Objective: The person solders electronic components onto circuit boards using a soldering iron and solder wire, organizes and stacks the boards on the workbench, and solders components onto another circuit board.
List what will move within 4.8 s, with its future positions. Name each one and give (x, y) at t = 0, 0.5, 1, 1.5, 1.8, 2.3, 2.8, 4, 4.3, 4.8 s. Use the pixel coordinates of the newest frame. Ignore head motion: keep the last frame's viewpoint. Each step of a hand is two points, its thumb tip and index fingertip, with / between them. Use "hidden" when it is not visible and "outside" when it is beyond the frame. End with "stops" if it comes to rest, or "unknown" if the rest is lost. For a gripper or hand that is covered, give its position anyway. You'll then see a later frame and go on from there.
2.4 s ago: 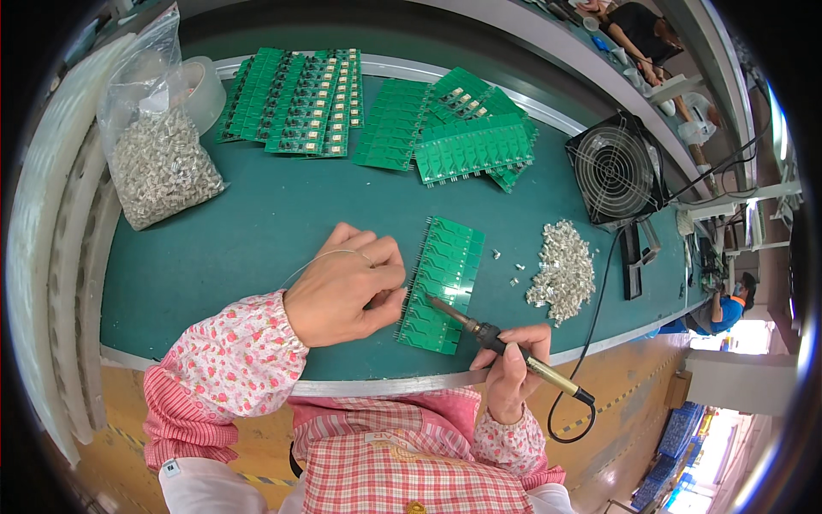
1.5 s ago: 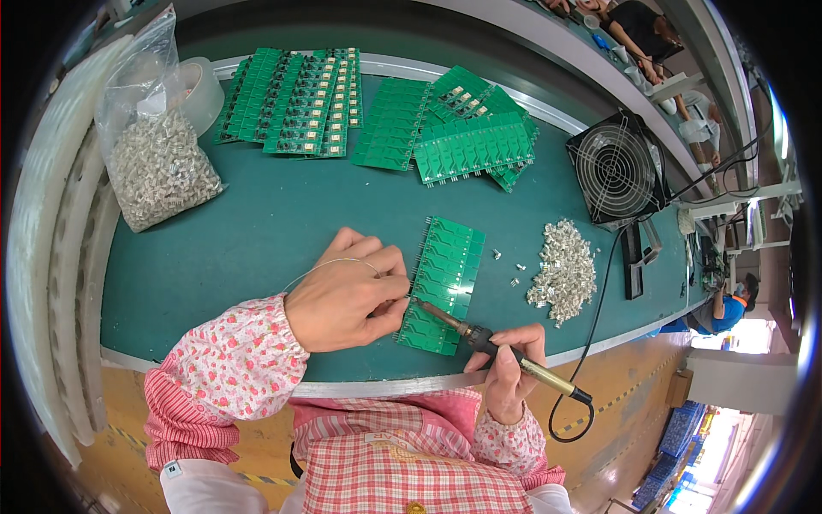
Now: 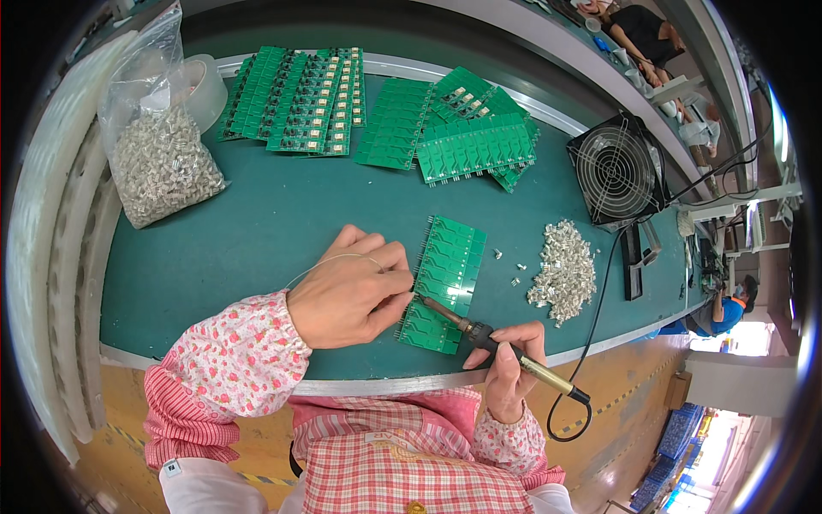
soldering iron: (496, 346) (496, 346) (495, 347) (498, 359) (495, 358) (493, 361) (500, 359) (499, 353) (483, 319) (476, 346)
solder wire: (342, 256) (342, 255) (335, 253) (335, 269) (338, 272) (339, 272) (336, 268) (327, 260) (326, 324) (363, 364)
left hand: (403, 303)/(394, 299) (402, 303)/(396, 298) (394, 299)/(382, 297) (389, 317)/(386, 310) (388, 318)/(388, 314) (390, 319)/(391, 313) (389, 313)/(389, 305) (382, 300)/(379, 295) (378, 338)/(373, 329) (412, 374)/(403, 375)
right hand: (502, 344)/(499, 334) (502, 345)/(497, 334) (500, 345)/(499, 335) (502, 359)/(502, 349) (495, 357)/(495, 347) (493, 358)/(494, 350) (501, 357)/(502, 347) (477, 361)/(485, 345) (445, 330)/(469, 304) (438, 366)/(453, 359)

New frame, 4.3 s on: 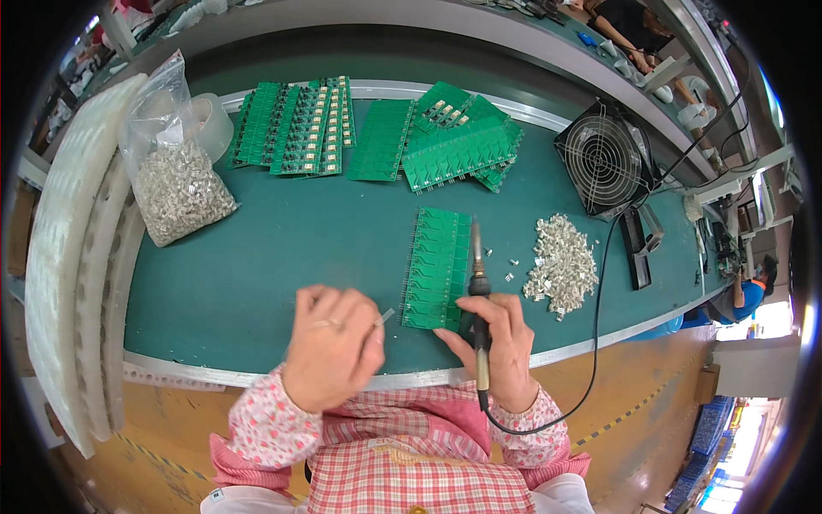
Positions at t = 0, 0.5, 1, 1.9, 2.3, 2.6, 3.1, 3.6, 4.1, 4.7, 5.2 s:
soldering iron: (479, 315) (474, 342) (502, 354) (491, 353) (490, 353) (493, 352) (492, 348) (493, 348) (497, 357) stops
solder wire: (329, 324) (364, 361) (307, 313) (310, 318) (310, 319) (309, 317) (313, 316) stops
left hand: (377, 336)/(372, 327) (412, 371)/(403, 371) (368, 320)/(351, 337) (381, 326)/(360, 342) (379, 328)/(361, 345) (379, 327)/(361, 342) (381, 325)/(363, 339) (383, 323)/(367, 336) (382, 330)/(362, 343) stops
right hand: (444, 328)/(462, 300) (439, 363)/(451, 354) (501, 351)/(503, 342) (492, 345)/(495, 343) (494, 347)/(495, 344) (500, 346)/(498, 342) (498, 341)/(496, 339) (495, 339)/(494, 337) (503, 349)/(501, 347) stops

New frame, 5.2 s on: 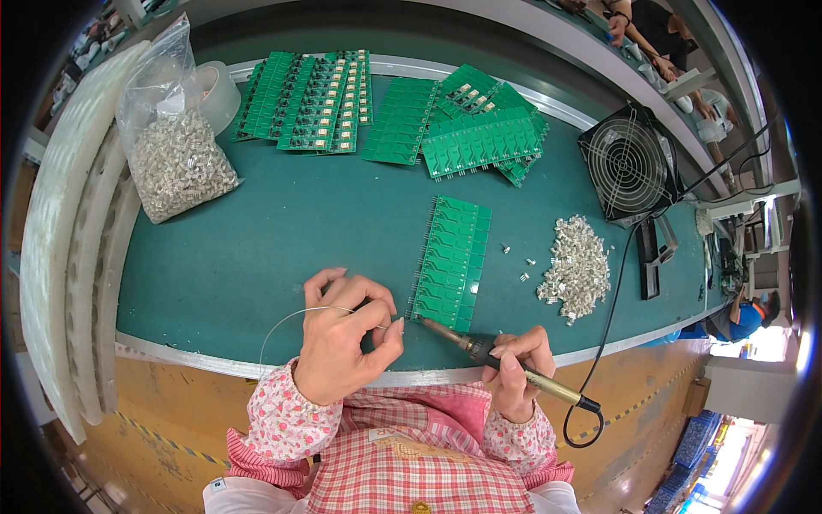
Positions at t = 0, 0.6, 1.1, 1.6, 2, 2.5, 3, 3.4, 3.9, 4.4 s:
soldering iron: (498, 357) (499, 355) (499, 355) (561, 356) (587, 314) (539, 141) (551, 226) (513, 326) (480, 307) (498, 322)
solder wire: (319, 307) (320, 305) (321, 306) (315, 304) (420, 285) (243, 337) (270, 309) (386, 348) (227, 329) (390, 332)
green circuit board panel: (451, 263) (451, 263) (451, 263) (451, 263) (448, 244) (276, 285) (220, 293) (227, 292) (209, 277) (200, 284)
green circuit board panel: (480, 144) (480, 144) (480, 144) (480, 144) (480, 144) (481, 141) (480, 214) (451, 300) (439, 300) (445, 295)
left hand: (392, 327)/(370, 340) (392, 323)/(373, 336) (392, 322)/(375, 333) (397, 304)/(383, 312) (462, 295)/(459, 268) (291, 321)/(279, 312) (315, 295)/(309, 296) (425, 349)/(424, 345) (239, 320)/(239, 312) (451, 353)/(437, 347)
right hand: (508, 353)/(504, 350) (506, 348)/(503, 346) (505, 348)/(502, 347) (569, 347)/(561, 342) (576, 301)/(571, 291) (513, 149)/(540, 107) (522, 229)/(532, 182) (477, 345)/(489, 323) (447, 334)/(458, 303) (466, 351)/(475, 336)

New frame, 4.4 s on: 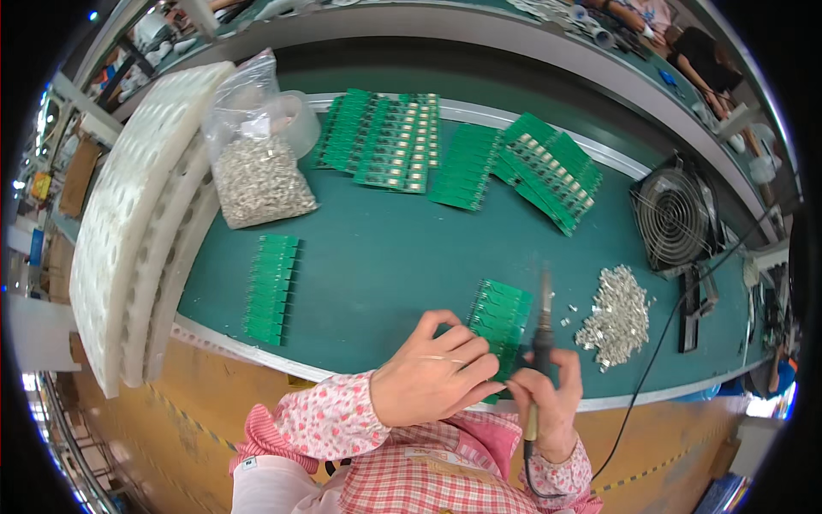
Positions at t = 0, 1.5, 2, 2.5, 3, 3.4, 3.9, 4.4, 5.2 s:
soldering iron: (538, 362) (575, 356) (558, 341) (558, 340) (556, 341) (561, 341) (556, 339) (556, 340) (561, 352)
solder wire: (439, 357) (421, 270) (425, 270) (425, 266) (421, 267) (422, 266) (427, 267) (427, 266) (417, 268)
left hand: (490, 384)/(478, 377) (451, 290)/(436, 294) (461, 295)/(447, 297) (465, 293)/(450, 296) (466, 294)/(449, 297) (466, 292)/(450, 296) (467, 294)/(455, 297) (469, 293)/(460, 294) (459, 302)/(445, 302)
right hand: (505, 385)/(515, 373) (574, 351)/(579, 341) (554, 337)/(556, 331) (554, 337)/(558, 330) (550, 341)/(557, 333) (556, 340)/(561, 333) (551, 338)/(557, 330) (551, 337)/(556, 331) (563, 348)/(562, 342)

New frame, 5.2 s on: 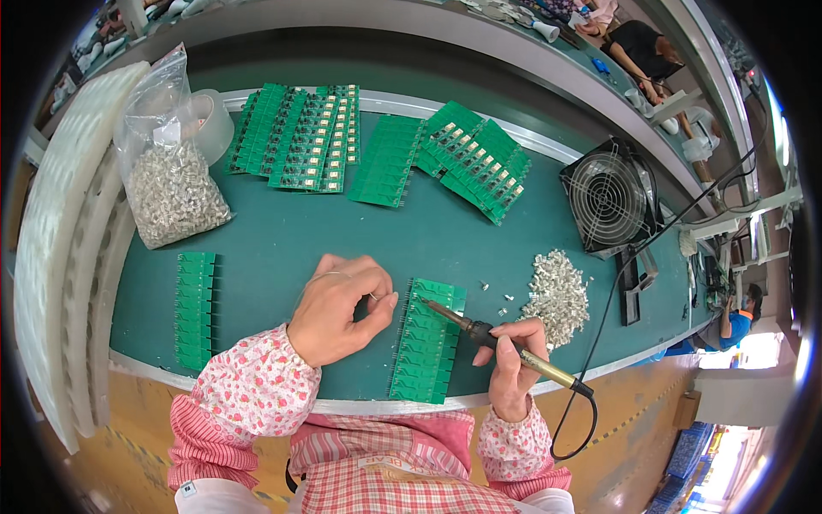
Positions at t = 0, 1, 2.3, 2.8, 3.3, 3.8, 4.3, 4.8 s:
soldering iron: (500, 342) (492, 344) (490, 343) (493, 355) stops
solder wire: (337, 274) (350, 276) (353, 277) (346, 279) (353, 282) stops
left hand: (385, 304)/(371, 307) (395, 303)/(381, 307) (401, 301)/(388, 302) (389, 311)/(378, 313) (396, 313)/(384, 315) (397, 312)/(389, 312) stops
right hand: (501, 338)/(499, 332) (489, 343)/(491, 333) (488, 343)/(490, 333) (496, 352)/(496, 344) (489, 351)/(490, 344) stops

